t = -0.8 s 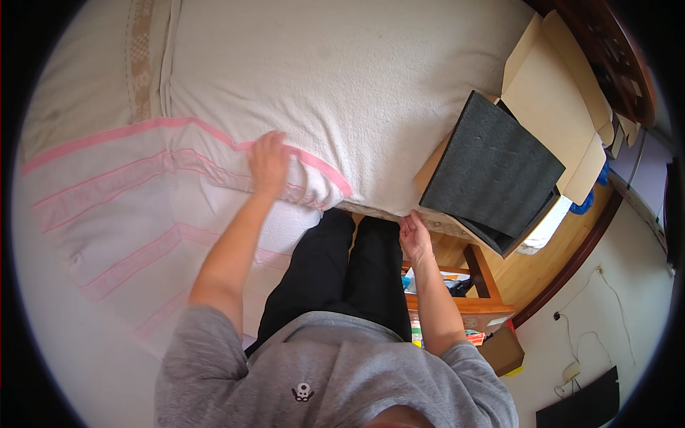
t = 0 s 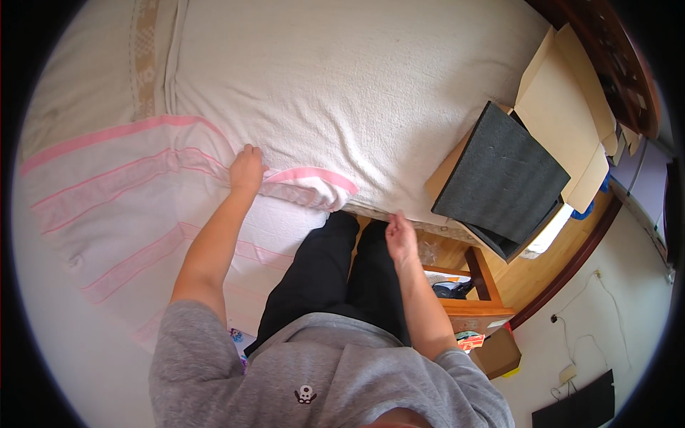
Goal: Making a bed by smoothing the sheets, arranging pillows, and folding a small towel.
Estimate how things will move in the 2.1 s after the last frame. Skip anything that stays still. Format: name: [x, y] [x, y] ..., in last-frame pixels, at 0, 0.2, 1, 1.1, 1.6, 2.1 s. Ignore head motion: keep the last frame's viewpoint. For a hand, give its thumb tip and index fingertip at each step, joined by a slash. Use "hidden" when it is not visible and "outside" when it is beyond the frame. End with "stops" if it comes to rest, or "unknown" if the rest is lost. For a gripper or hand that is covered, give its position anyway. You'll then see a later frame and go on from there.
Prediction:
left hand: [262, 163]/[258, 157] [261, 162]/[261, 160] [275, 179]/[276, 173] [274, 177]/[277, 174] [295, 156]/[301, 149] [225, 137]/[227, 135]
right hand: [400, 212]/[399, 213] [369, 202]/[368, 206] [339, 191]/[340, 177] [341, 194]/[343, 185] [372, 182]/[379, 182] [376, 183]/[382, 181]

